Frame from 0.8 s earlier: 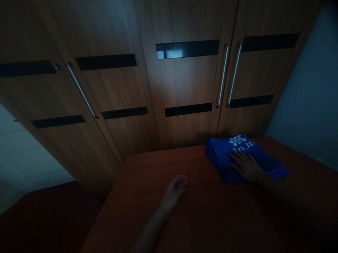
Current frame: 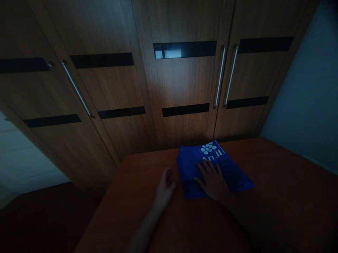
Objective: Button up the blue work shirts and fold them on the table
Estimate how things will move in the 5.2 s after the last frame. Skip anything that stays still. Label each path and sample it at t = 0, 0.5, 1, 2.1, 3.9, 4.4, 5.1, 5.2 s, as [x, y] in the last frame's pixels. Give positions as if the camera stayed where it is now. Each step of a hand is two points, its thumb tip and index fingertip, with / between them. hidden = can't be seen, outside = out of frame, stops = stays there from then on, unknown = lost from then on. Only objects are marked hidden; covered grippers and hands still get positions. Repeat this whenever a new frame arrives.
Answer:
blue work shirt with reflective stripes: [210, 169] [190, 177] [189, 178] [189, 178] [188, 161] [186, 182] [194, 178] [193, 179]
left hand: [176, 183]/[172, 168] [159, 176]/[157, 166] [161, 178]/[161, 168] [170, 180]/[173, 171] [145, 166]/[146, 162] [147, 187]/[147, 171] [150, 188]/[149, 172] [152, 189]/[148, 174]
right hand: [196, 178]/[198, 164] [172, 186]/[176, 171] [176, 188]/[180, 174] [181, 178]/[179, 170] [233, 143]/[226, 143] [232, 170]/[229, 160] [249, 181]/[236, 164] [243, 182]/[230, 167]

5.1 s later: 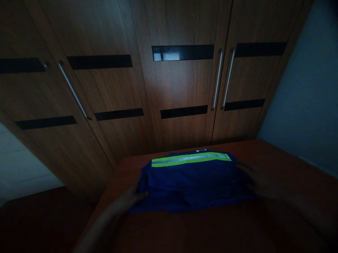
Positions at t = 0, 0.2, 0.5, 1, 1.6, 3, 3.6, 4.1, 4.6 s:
blue work shirt with reflective stripes: [193, 181] [192, 183] [194, 182] [193, 176] [190, 181] [193, 175] stops
left hand: [148, 193]/[147, 176] [149, 194]/[146, 178] [159, 173]/[162, 172] [167, 151]/[166, 143] [160, 169]/[161, 169] [162, 169]/[162, 161] [158, 166]/[160, 164] [160, 177]/[159, 168] [160, 177]/[161, 174]
right hand: [247, 183]/[235, 166] [242, 184]/[228, 170] [238, 162]/[234, 162] [210, 143]/[207, 134] [213, 161]/[214, 155] [226, 158]/[224, 154] [229, 160]/[225, 152] [230, 156]/[231, 148] [230, 152]/[228, 146]

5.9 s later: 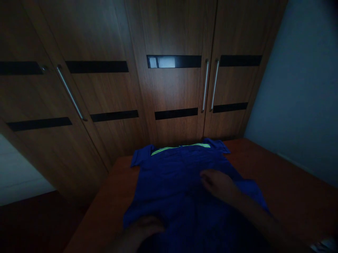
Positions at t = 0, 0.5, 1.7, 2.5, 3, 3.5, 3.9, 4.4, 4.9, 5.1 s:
blue work shirt with reflective stripes: [189, 195] [187, 193] [188, 184] stops
right hand: [205, 180]/[201, 178] [185, 156]/[187, 152] [199, 219]/[192, 213] [197, 213]/[194, 219] [196, 185]/[195, 190] [192, 202]/[188, 193] [193, 205]/[188, 192] [193, 195]/[188, 197] [193, 191]/[190, 195] [193, 191]/[190, 195]

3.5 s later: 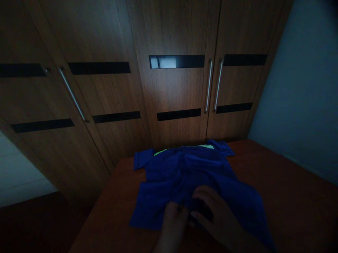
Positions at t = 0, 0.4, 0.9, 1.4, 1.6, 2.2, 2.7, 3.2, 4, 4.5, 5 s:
left hand: [194, 202]/[194, 212] [190, 203]/[192, 211] [191, 200]/[193, 214] [190, 201]/[192, 215] [191, 202]/[193, 216] [192, 202]/[195, 209] [174, 203]/[176, 214] [181, 207]/[185, 204] [183, 197]/[193, 201] [187, 198]/[196, 199] [161, 186]/[166, 184]
right hand: [197, 208]/[193, 198] [198, 211]/[193, 196] [198, 199]/[193, 202] [197, 195]/[194, 200] [197, 195]/[195, 200] [193, 201]/[193, 204] [219, 177]/[218, 178] [197, 195]/[192, 185] [198, 198]/[191, 197] [198, 189]/[191, 185] [220, 179]/[212, 176]

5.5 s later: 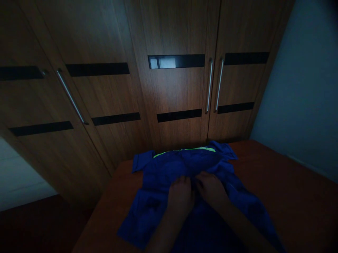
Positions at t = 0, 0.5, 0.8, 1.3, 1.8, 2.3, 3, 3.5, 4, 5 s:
blue work shirt with reflective stripes: [194, 200] [193, 200] [191, 199] [190, 201] [191, 201] [190, 201] [187, 203] stops
left hand: [191, 189]/[191, 186] [186, 188]/[193, 186] [168, 178]/[177, 172] [162, 187]/[164, 189] [184, 191]/[186, 188] [181, 185]/[187, 188] [158, 178]/[161, 180] [180, 186]/[183, 180] [178, 183]/[184, 185] [176, 182]/[182, 181]
right hand: [199, 183]/[196, 184] [196, 180]/[190, 177] [211, 168]/[206, 164] [219, 183]/[212, 180] [193, 187]/[189, 188] [191, 183]/[188, 184] [215, 173]/[211, 172] [187, 184]/[184, 180] [187, 181]/[182, 177] [192, 178]/[188, 179]

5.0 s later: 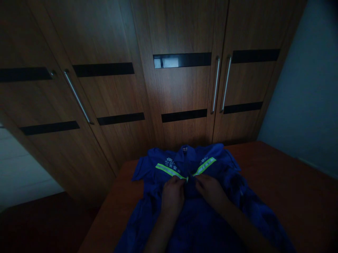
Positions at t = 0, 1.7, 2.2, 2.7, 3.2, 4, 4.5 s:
blue work shirt with reflective stripes: [192, 207] [166, 194] [122, 183] stops
blue work shirt with white logo: hidden [199, 184] [199, 184] [199, 184] [201, 183] [196, 191] [195, 194]
left hand: [181, 184]/[188, 183] [155, 174]/[150, 166] [133, 169]/[134, 161] [137, 178]/[133, 154] [165, 188]/[168, 183] [171, 187]/[163, 175] [163, 186]/[165, 187]
right hand: [198, 180]/[193, 181] [185, 175]/[176, 164] [201, 185]/[199, 174] [193, 219]/[190, 188] [194, 201]/[189, 188] [219, 166]/[212, 167] [194, 215]/[182, 187]

